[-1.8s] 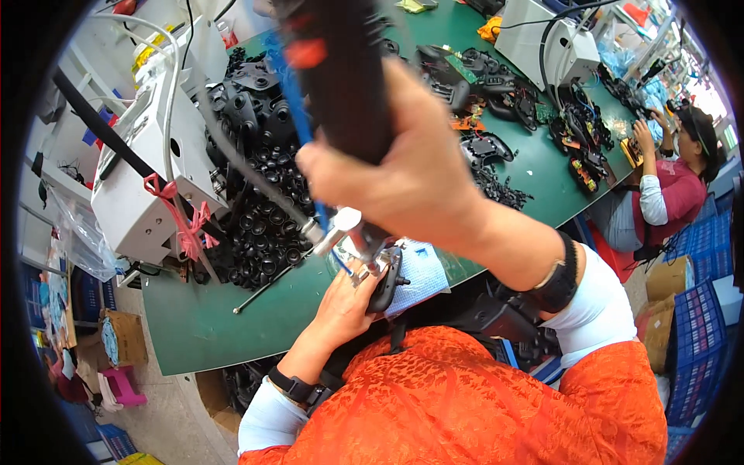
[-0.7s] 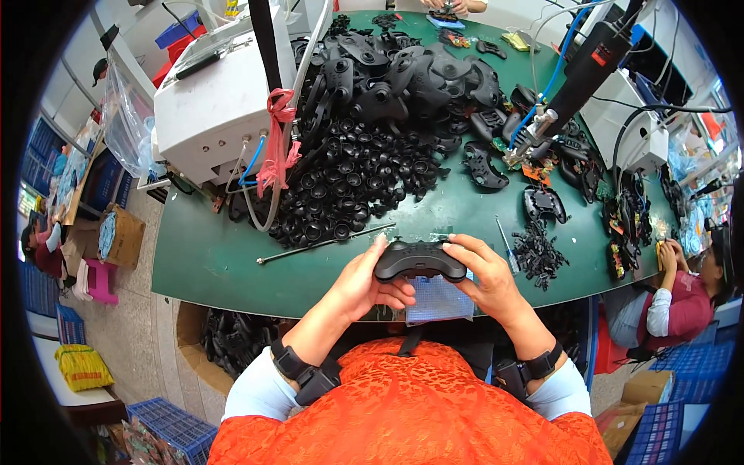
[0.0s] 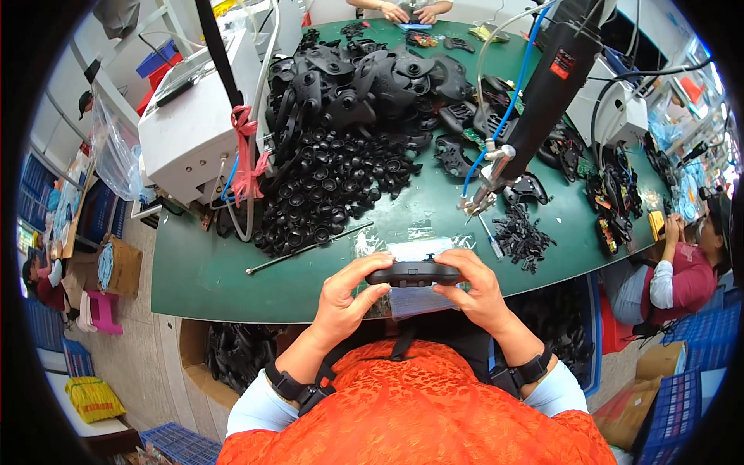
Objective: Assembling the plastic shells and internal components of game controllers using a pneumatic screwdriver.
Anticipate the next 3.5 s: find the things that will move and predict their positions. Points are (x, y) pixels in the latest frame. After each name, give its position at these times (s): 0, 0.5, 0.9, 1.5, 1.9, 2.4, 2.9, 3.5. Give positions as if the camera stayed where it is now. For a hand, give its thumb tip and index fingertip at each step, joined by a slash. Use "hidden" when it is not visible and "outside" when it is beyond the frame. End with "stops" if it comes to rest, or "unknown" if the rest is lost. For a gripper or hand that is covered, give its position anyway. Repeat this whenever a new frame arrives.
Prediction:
black game controller: (413, 273) (411, 276) (435, 168) stops
left hand: (386, 289)/(390, 261) (388, 293)/(382, 254) (366, 289)/(362, 271) (366, 290)/(367, 283) (361, 283)/(361, 276) (80, 402)/(67, 373) (136, 393)/(131, 368) (301, 314)/(303, 297)
right hand: (436, 287)/(438, 259) (428, 295)/(430, 256) (417, 292)/(422, 266) (418, 293)/(419, 275) (679, 321)/(661, 257) (609, 325)/(598, 274) (423, 284)/(422, 244) (441, 189)/(448, 154)

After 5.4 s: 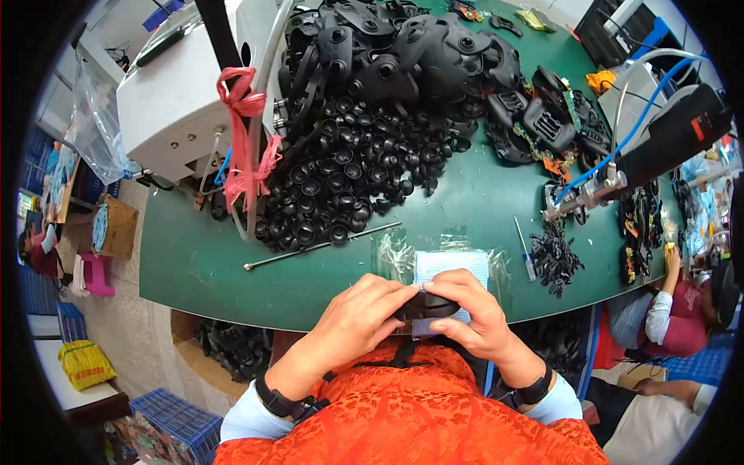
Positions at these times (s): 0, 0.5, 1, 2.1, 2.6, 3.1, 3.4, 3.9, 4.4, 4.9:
black game controller: (421, 307) (421, 302) (426, 302) (440, 314) (412, 308) (397, 280) (393, 281) (395, 280) (394, 282) (413, 295)
left hand: (400, 326)/(416, 288) (401, 323)/(404, 283) (403, 321)/(407, 294) (411, 335)/(421, 302) (388, 292)/(390, 281) (398, 235)/(389, 227) (404, 238)/(392, 229) (404, 238)/(392, 229) (400, 239)/(394, 226) (451, 203)/(454, 165)
right hand: (433, 326)/(429, 291) (455, 315)/(454, 287) (457, 318)/(456, 290) (458, 332)/(459, 299) (436, 311)/(441, 296) (429, 285)/(445, 298) (434, 287)/(447, 294) (429, 292)/(447, 289) (426, 294)/(440, 282) (606, 207)/(641, 183)

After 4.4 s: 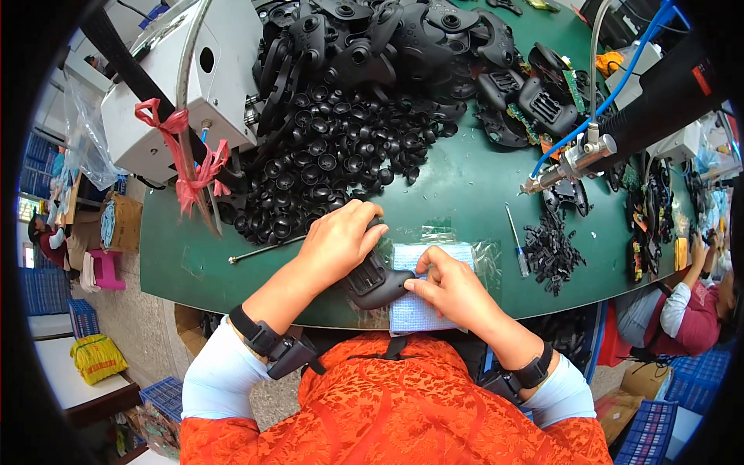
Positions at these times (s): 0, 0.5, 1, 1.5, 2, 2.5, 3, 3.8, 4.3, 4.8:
black pneumatic screwdriver: (649, 110) (649, 110) (681, 57) (670, 131) (682, 201) (649, 213) (658, 135) (641, 249) (631, 234) (638, 236)
black game controller: (370, 276) (374, 294) (374, 294) (374, 294) (320, 269) (340, 271) (365, 272) (374, 260) stops
left hand: (380, 229)/(375, 216) (414, 195)/(413, 152) unknown
right hand: (408, 287)/(424, 274) (606, 200)/(649, 172) (565, 139)/(589, 99) (696, 127)/(638, 39) unknown

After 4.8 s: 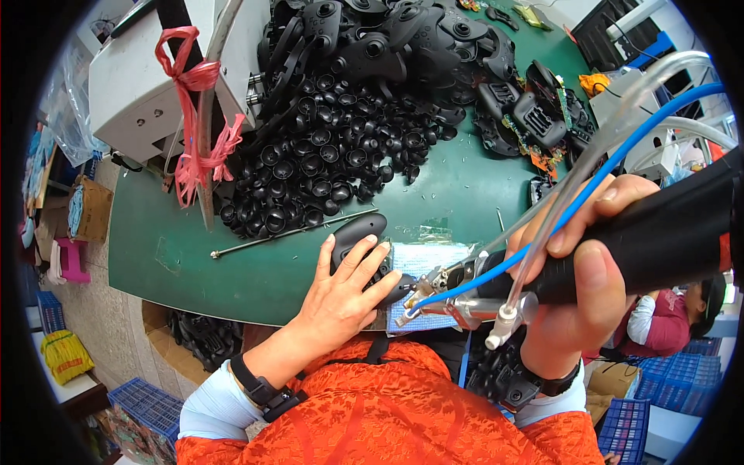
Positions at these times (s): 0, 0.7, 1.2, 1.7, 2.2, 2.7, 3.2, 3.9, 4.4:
black pneumatic screwdriver: (628, 242) (634, 255) (622, 241) (619, 224) (607, 230) (647, 240) (630, 245) (631, 254) (617, 258)
right hand: (594, 245)/(606, 172) (593, 251)/(615, 197) (605, 270)/(712, 239) (551, 235)/(645, 146) (599, 254)/(617, 169) (681, 259)/(683, 137) (628, 271)/(638, 133) (585, 282)/(617, 184) (614, 269)/(622, 206)

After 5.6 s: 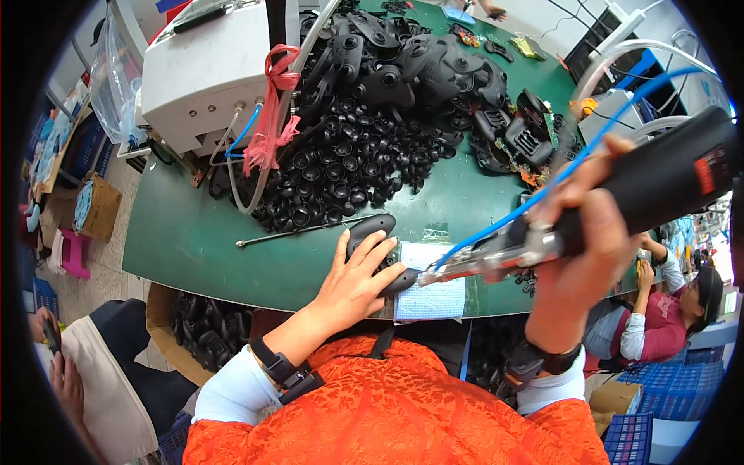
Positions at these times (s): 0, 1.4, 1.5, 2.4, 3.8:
black pneumatic screwdriver: (622, 200) (600, 185) (597, 184) (571, 185) (579, 168)
black game controller: (377, 253) (377, 284) stops
left hand: (378, 299)/(401, 267) (377, 317)/(381, 310) (377, 317)/(376, 314) stops
right hand: (594, 197)/(600, 129) (601, 192)/(585, 124) (598, 190)/(580, 115) (526, 183)/(541, 119) (548, 166)/(547, 97)

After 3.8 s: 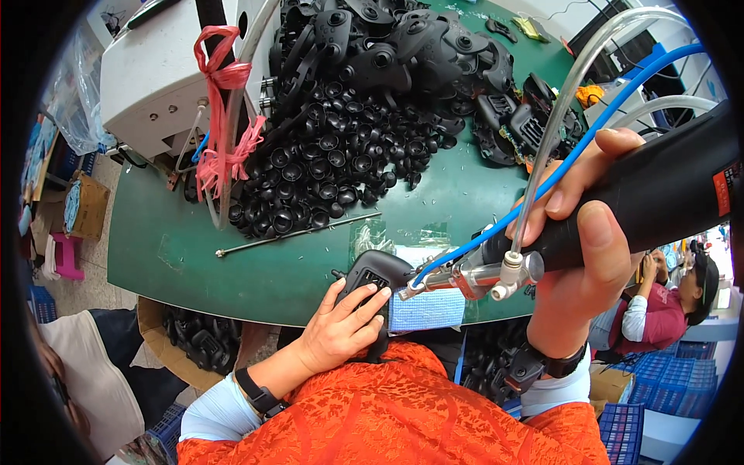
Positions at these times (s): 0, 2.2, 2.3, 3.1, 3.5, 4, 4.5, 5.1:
black pneumatic screwdriver: (622, 203) (632, 145) stops
black game controller: (372, 293) (386, 262) (385, 267) (398, 294) (406, 309) (410, 311) (356, 292) (368, 288)
small manual screwdriver: hidden (475, 272) (466, 270) (434, 318) (442, 331) (445, 336) (485, 257) (468, 224)
left hand: (371, 328)/(371, 324) (394, 285)/(372, 221) (403, 281)/(371, 217) (408, 327)/(397, 251) (400, 328)/(414, 261) (408, 333)/(417, 265) (337, 267)/(387, 255) (357, 270)/(387, 244)
right hand: (599, 214)/(594, 107) (483, 285)/(483, 271) (476, 287)/(473, 273) (405, 337)/(417, 285) (418, 340)/(427, 296) (427, 334)/(431, 298) (488, 276)/(490, 259) (615, 135)/(616, 115)

